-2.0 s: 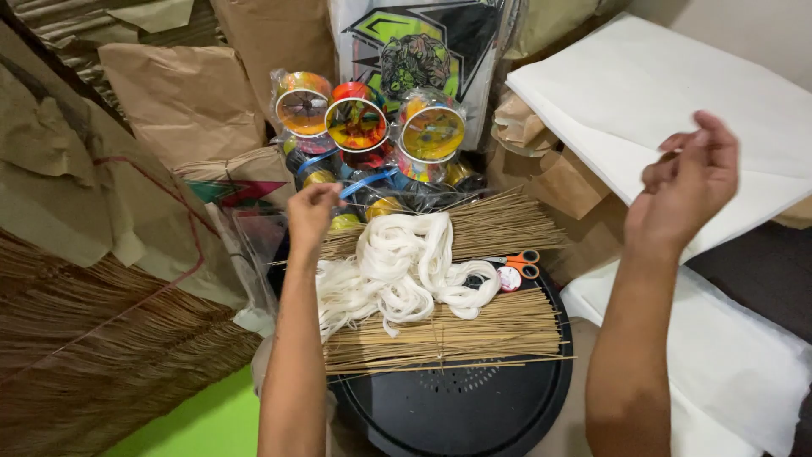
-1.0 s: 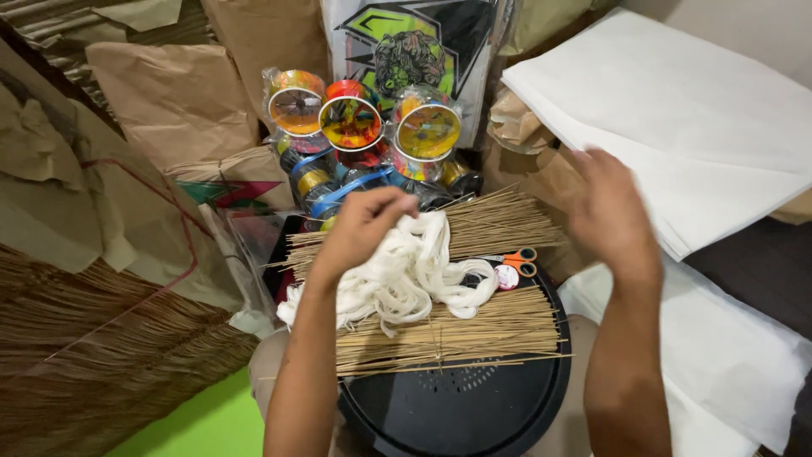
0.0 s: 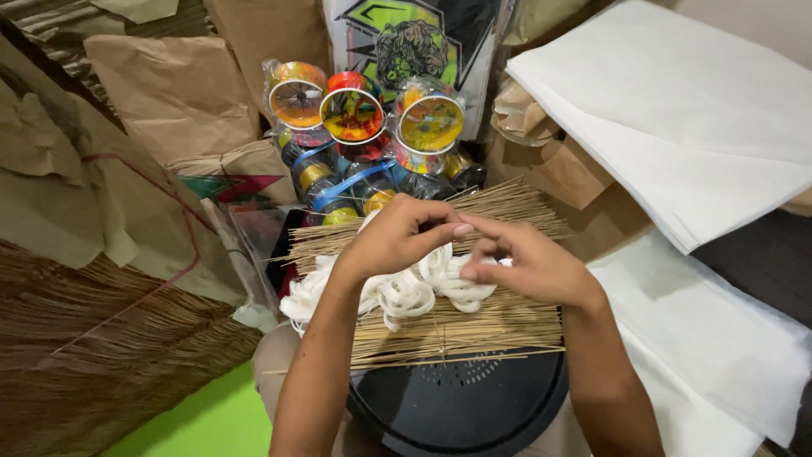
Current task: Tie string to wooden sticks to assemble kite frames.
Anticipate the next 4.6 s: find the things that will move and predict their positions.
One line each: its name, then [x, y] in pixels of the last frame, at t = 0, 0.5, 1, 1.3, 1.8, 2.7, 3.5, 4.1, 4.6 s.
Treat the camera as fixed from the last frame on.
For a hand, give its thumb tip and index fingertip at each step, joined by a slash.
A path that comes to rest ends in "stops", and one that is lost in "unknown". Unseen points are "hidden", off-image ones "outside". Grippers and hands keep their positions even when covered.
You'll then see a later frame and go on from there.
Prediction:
thin white string strand: [467, 230] [399, 204] [454, 224] [402, 219] [458, 234] [457, 262] [457, 250] [470, 246] [474, 243]
left hand: [466, 233]/[462, 242] [389, 205]/[393, 216] [400, 218]/[399, 230] [394, 217]/[395, 227] [407, 236]/[407, 246] [453, 266]/[453, 273] [409, 234]/[412, 244] [407, 237]/[409, 236] [401, 233]/[405, 230]
right hand: [467, 278]/[445, 216] [557, 252]/[557, 218] [512, 221]/[503, 222] [532, 254]/[536, 230] [509, 234]/[499, 235] [460, 284]/[448, 251] [500, 264]/[495, 258] [533, 255]/[529, 251] [547, 256]/[543, 252]

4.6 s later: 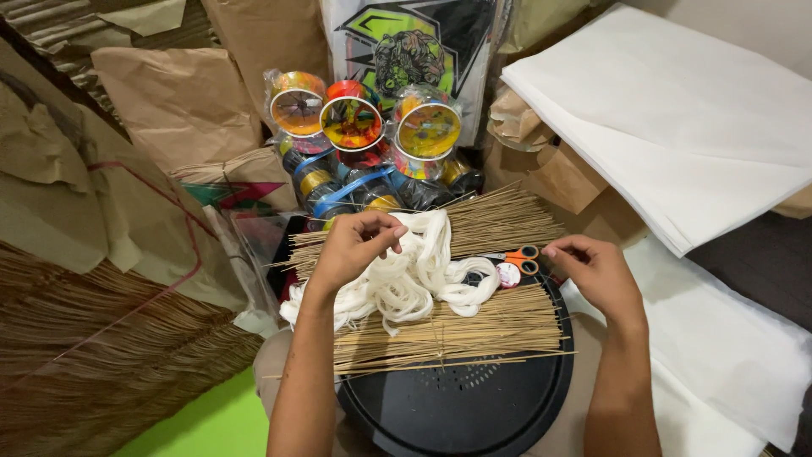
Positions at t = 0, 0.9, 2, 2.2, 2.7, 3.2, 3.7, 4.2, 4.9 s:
crossed wooden stick kite frame: [439, 333] [439, 333] [439, 333] [439, 333] [438, 334] [434, 315] [417, 293] [404, 298] [434, 308]
thin white string strand: [475, 241] [446, 255] [450, 256] [452, 259] [482, 283] [457, 311] [476, 285] [504, 282] [533, 299]
left hand: [404, 232]/[407, 229] [439, 257]/[445, 257] [446, 256]/[450, 258] [446, 258]/[451, 260] [432, 327]/[435, 318] [428, 283]/[440, 261] [400, 236]/[413, 212] [449, 253]/[459, 238] [491, 362]/[487, 344]
right hand: [546, 254]/[542, 250] [451, 261]/[447, 248] [450, 264]/[448, 248] [457, 265]/[451, 256] [482, 284]/[480, 278] [458, 315]/[456, 314] [478, 288]/[474, 287] [505, 285]/[504, 284] [533, 302]/[530, 300]

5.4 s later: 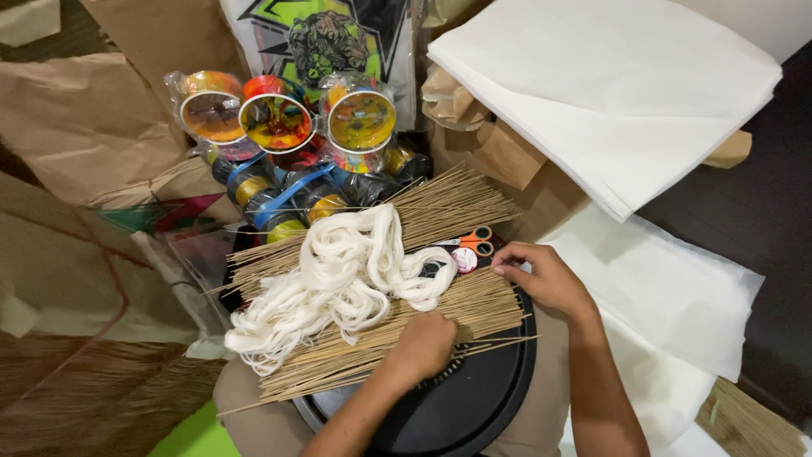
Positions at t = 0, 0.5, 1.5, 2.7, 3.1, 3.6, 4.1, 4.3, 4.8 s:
crossed wooden stick kite frame: [396, 294] [378, 329] [364, 293] [344, 298] [342, 301] [350, 298] stops
thin white string strand: [495, 268] [476, 302] [479, 274] [520, 280] [530, 278] [526, 275] [526, 277] [532, 276] [533, 277]
left hand: [444, 340]/[441, 338] [439, 331]/[440, 323] [435, 285]/[439, 286] [508, 287]/[512, 285] [502, 282]/[512, 280] [505, 282]/[517, 278] [511, 284]/[527, 276] [515, 283]/[536, 279] [516, 282]/[535, 279]
right hand: [497, 267]/[493, 270] [476, 307]/[479, 306] [481, 281]/[481, 281] [516, 280]/[514, 277] [533, 277]/[531, 272] [530, 282]/[534, 263] [528, 280]/[526, 273] stops

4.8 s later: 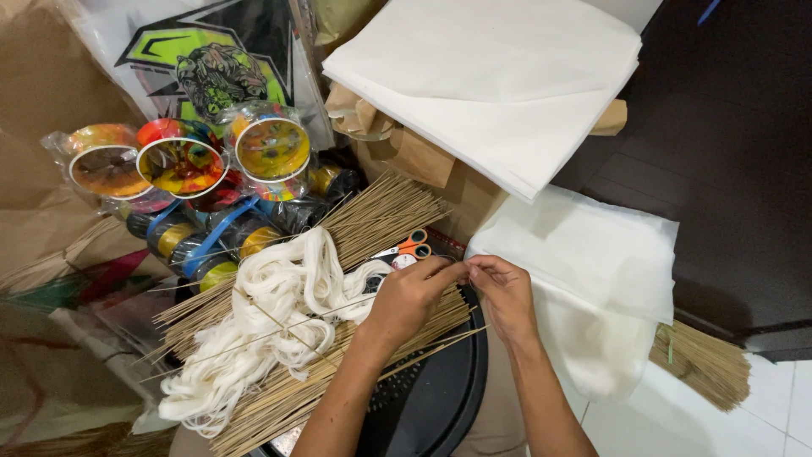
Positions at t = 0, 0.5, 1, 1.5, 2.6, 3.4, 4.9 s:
crossed wooden stick kite frame: [284, 329] [285, 327] [282, 328] [280, 328] [281, 338] [280, 347] [279, 353]
thin white string strand: [467, 265] [464, 264] [463, 265] [460, 267] [451, 263] stops
left hand: [448, 275]/[466, 268] [449, 273]/[465, 263] [447, 273]/[463, 268] [450, 271]/[459, 266] [435, 263]/[446, 260] [439, 265]/[451, 261] [432, 260]/[441, 257]
right hand: [467, 268]/[465, 261] [465, 266]/[463, 260] [464, 270]/[464, 263] [459, 270]/[458, 264] [454, 266]/[451, 261] [457, 264]/[453, 259] [448, 263]/[447, 258]

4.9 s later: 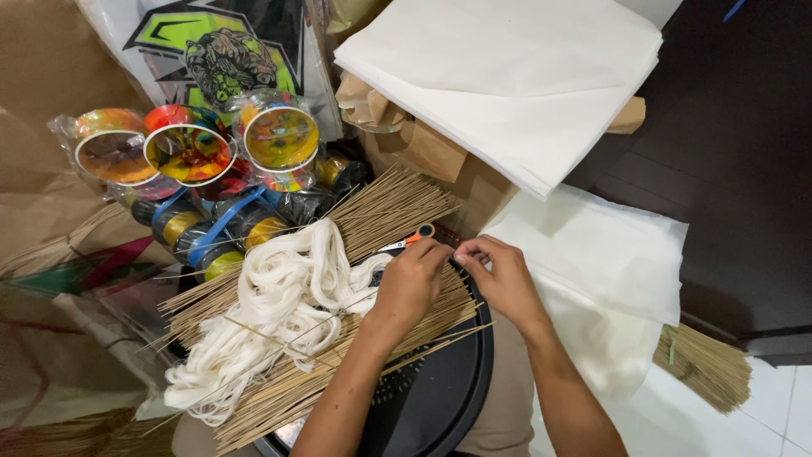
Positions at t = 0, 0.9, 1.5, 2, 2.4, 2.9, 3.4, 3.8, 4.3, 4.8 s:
crossed wooden stick kite frame: [284, 344] [282, 351] [279, 363] [277, 357] [276, 358] [274, 360] [274, 352] [273, 355] [274, 359] [275, 365]
thin white string strand: [455, 255] [455, 262] [457, 260] [456, 264] [453, 268] [454, 268] [454, 269] [449, 276] stops
left hand: [441, 255]/[450, 253] [440, 263]/[450, 260] [441, 269]/[449, 270] [441, 272]/[450, 268] [439, 272]/[448, 268] [439, 276]/[448, 274] stops
right hand: [456, 259]/[455, 254] [458, 265]/[454, 258] [458, 259]/[458, 256] [458, 263]/[455, 258] [456, 270]/[453, 267] [458, 270]/[453, 267] [459, 271]/[456, 268] [453, 280]/[447, 278] stops

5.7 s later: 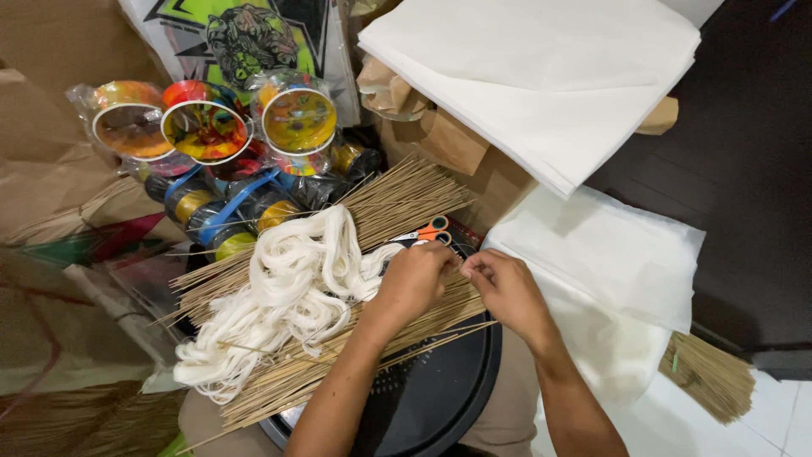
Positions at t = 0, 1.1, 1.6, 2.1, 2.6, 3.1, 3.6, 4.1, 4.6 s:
crossed wooden stick kite frame: [282, 355] [281, 342] [283, 335] [283, 335] [281, 345] [279, 344] [274, 354] stops

